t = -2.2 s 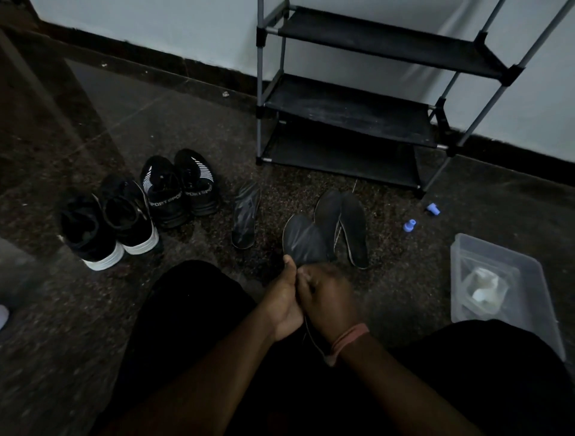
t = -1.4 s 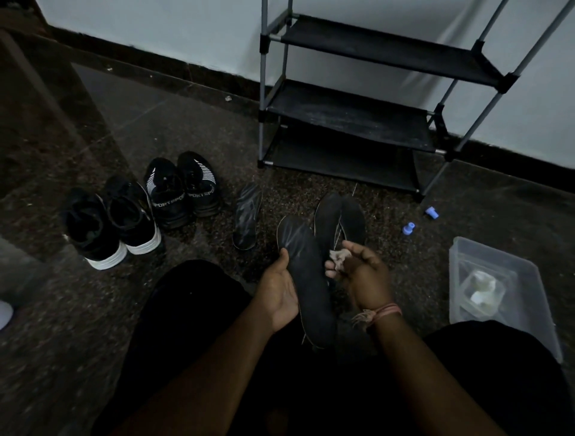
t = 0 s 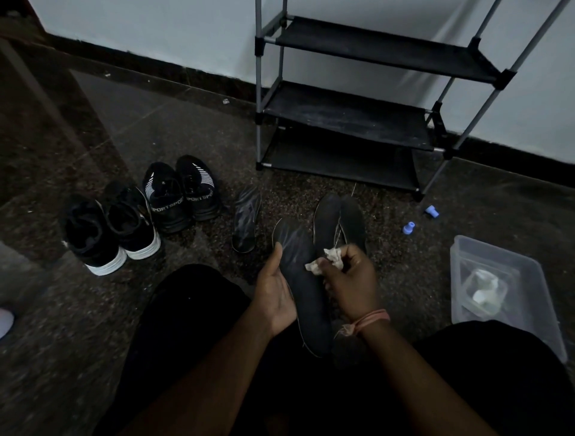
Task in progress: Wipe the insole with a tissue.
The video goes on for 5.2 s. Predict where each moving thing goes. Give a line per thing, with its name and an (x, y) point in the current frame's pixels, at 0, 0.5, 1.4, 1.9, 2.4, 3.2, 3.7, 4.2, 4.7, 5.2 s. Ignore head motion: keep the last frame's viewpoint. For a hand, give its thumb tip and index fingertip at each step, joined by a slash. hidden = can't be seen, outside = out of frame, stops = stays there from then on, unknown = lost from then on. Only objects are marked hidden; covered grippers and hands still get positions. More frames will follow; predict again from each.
black insole: (305, 285) (300, 291) (303, 295) (307, 298) (292, 303) (290, 288) (302, 286) (295, 277) (298, 283) (297, 272)
crumpled white tissue: (326, 262) (289, 278) (283, 282) (311, 254) (313, 259) (278, 283) (306, 258) (285, 279) (301, 264) (293, 277)
left hand: (284, 247)/(315, 252) (269, 244)/(315, 262) (271, 252)/(309, 264) (282, 255)/(320, 261) (282, 251)/(319, 262) (264, 248)/(301, 254) (280, 255)/(317, 257) (275, 252)/(313, 257) (278, 254)/(313, 259) (278, 252)/(316, 261)
right hand: (322, 259)/(329, 262) (299, 286)/(287, 276) (289, 296)/(286, 294) (319, 268)/(318, 268) (315, 275)/(313, 276) (283, 295)/(275, 281) (312, 259)/(306, 259) (292, 286)/(286, 282) (309, 276)/(302, 266) (304, 288)/(292, 279)

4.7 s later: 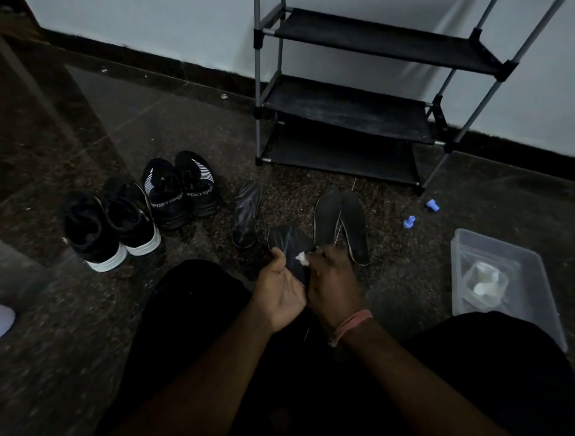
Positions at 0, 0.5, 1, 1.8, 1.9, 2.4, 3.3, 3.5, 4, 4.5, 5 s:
black insole: (299, 277) (299, 266) (299, 269) (303, 274) (299, 268) (303, 270) (300, 266) (304, 270) (307, 281) (303, 281) (309, 262)
crumpled white tissue: (302, 258) (294, 270) (297, 268) (309, 256) (290, 276) (308, 263) (303, 257) (311, 261) (333, 253) (299, 269) (298, 254)
left hand: (279, 249)/(314, 253) (279, 246)/(318, 255) (281, 249)/(320, 258) (285, 251)/(320, 257) (279, 249)/(314, 256) (277, 248)/(310, 252) (279, 246)/(317, 252) (288, 249)/(322, 257) (285, 242)/(308, 242) (262, 227)/(315, 237) (282, 212)/(325, 224)
right hand: (311, 269)/(303, 260) (305, 282)/(293, 272) (309, 275)/(296, 268) (322, 267)/(308, 257) (299, 283)/(289, 279) (321, 273)/(307, 263) (316, 267)/(303, 258) (320, 267)/(309, 258) (338, 253)/(333, 243) (306, 268)/(298, 261) (303, 251)/(299, 253)

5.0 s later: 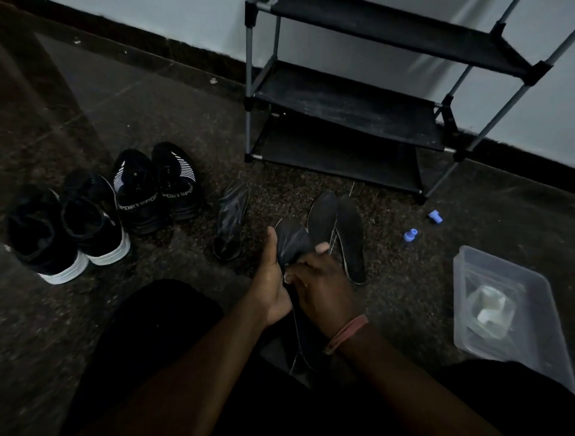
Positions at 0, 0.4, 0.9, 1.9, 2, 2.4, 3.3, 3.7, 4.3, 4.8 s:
black insole: (300, 289) (298, 276) (306, 276) (303, 289) (305, 293) (302, 290) (302, 295) stops
crumpled white tissue: (287, 278) (296, 263) (305, 245) (302, 255) (308, 248) (300, 252) (301, 248) (303, 241) (306, 254) (304, 244)
left hand: (271, 228)/(322, 243) (289, 232)/(317, 241) (284, 225)/(323, 235) (287, 228)/(322, 245) (293, 232)/(328, 247) (290, 237)/(325, 250) (297, 237)/(320, 246) (300, 239)/(322, 246) (294, 233)/(324, 246) (296, 234)/(322, 249)
right hand: (294, 275)/(289, 277) (296, 261)/(286, 263) (308, 247)/(303, 239) (311, 257)/(305, 261) (318, 253)/(315, 250) (311, 261)/(302, 259) (305, 253)/(300, 261) (307, 249)/(301, 256) (315, 253)/(305, 245) (312, 264)/(299, 250)

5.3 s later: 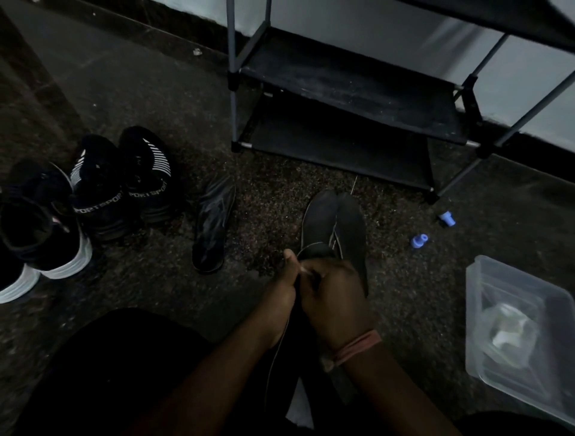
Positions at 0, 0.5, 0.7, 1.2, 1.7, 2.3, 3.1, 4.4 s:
black insole: (296, 322) (299, 324) (299, 326) (295, 322) (297, 325) (297, 327) (294, 310) (310, 309)
crumpled white tissue: (303, 270) (309, 271) (315, 259) (297, 277) (312, 268) (329, 257) (322, 257) (319, 256)
left hand: (291, 251)/(324, 273) (296, 251)/(324, 277) (298, 251)/(325, 281) (294, 254)/(321, 281) (300, 254)/(325, 281) (304, 256)/(329, 274) (279, 239)/(311, 254) (291, 246)/(327, 255)
right hand: (304, 272)/(299, 282) (320, 275)/(316, 279) (320, 267)/(316, 273) (305, 278)/(301, 282) (319, 273)/(315, 275) (336, 264)/(333, 269) (323, 254)/(319, 251) (320, 261)/(312, 263)

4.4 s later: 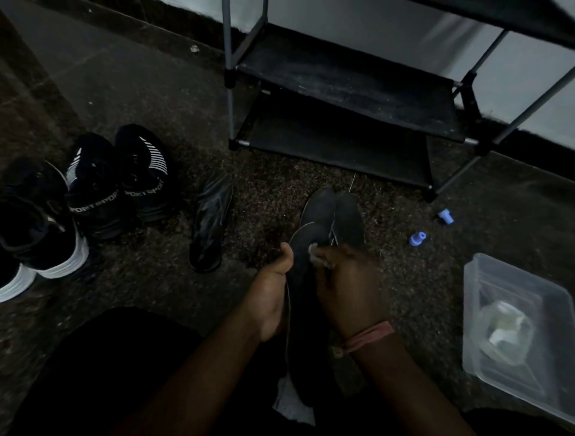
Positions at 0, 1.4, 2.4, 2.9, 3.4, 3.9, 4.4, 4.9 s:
black insole: (306, 307) (292, 275) (313, 305) (281, 264) (307, 276) (298, 284) (276, 259) (263, 236)
crumpled white tissue: (315, 254) (299, 267) (347, 238) (266, 329) (306, 265) (306, 270) hidden hidden
left hand: (288, 244)/(324, 253) (291, 244)/(319, 249) (314, 260)/(341, 272) (265, 234)/(293, 245) (299, 241)/(314, 256) (298, 249)/(326, 268) (272, 229)/(295, 246) (235, 222)/(244, 221)
right hand: (317, 259)/(309, 262) (299, 268)/(297, 277) (351, 245)/(345, 235) (269, 320)/(265, 322) (313, 262)/(309, 261) (306, 270)/(299, 275) (284, 277)/(294, 303) (284, 243)/(290, 252)

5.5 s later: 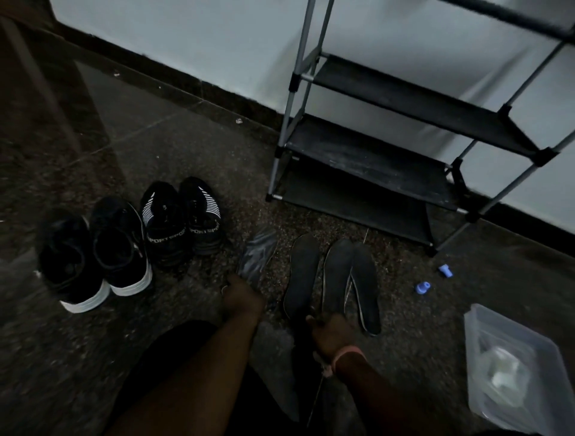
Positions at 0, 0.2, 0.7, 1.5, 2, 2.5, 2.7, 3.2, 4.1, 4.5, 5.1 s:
black insole with pale streaks: (252, 265) (267, 270) (331, 322) (318, 331) (321, 328) (315, 324) (324, 322) (311, 323) (307, 304) (303, 300) (287, 312)
crumpled white tissue: hidden (321, 368) (345, 395) (307, 390) (302, 381) (301, 387) (313, 364) (303, 386) (337, 354) (350, 342) (310, 361)
left hand: (260, 290)/(237, 281) (281, 299)/(259, 283) (302, 325)/(323, 328) (291, 322)/(336, 343) (298, 327)/(333, 345) (298, 325)/(328, 336) (303, 328)/(334, 339) (296, 324)/(324, 334) (286, 314)/(315, 312) (293, 317)/(313, 310) (265, 306)/(311, 307)
right hand: (308, 316)/(311, 327) (303, 320)/(310, 346) (333, 344)/(331, 368) (314, 392)/(303, 361) (311, 382)/(304, 391) (309, 391)/(297, 389) (318, 369)/(313, 371) (307, 385)/(306, 393) (336, 358)/(332, 361) (355, 342)/(357, 335) (314, 367)/(312, 357)

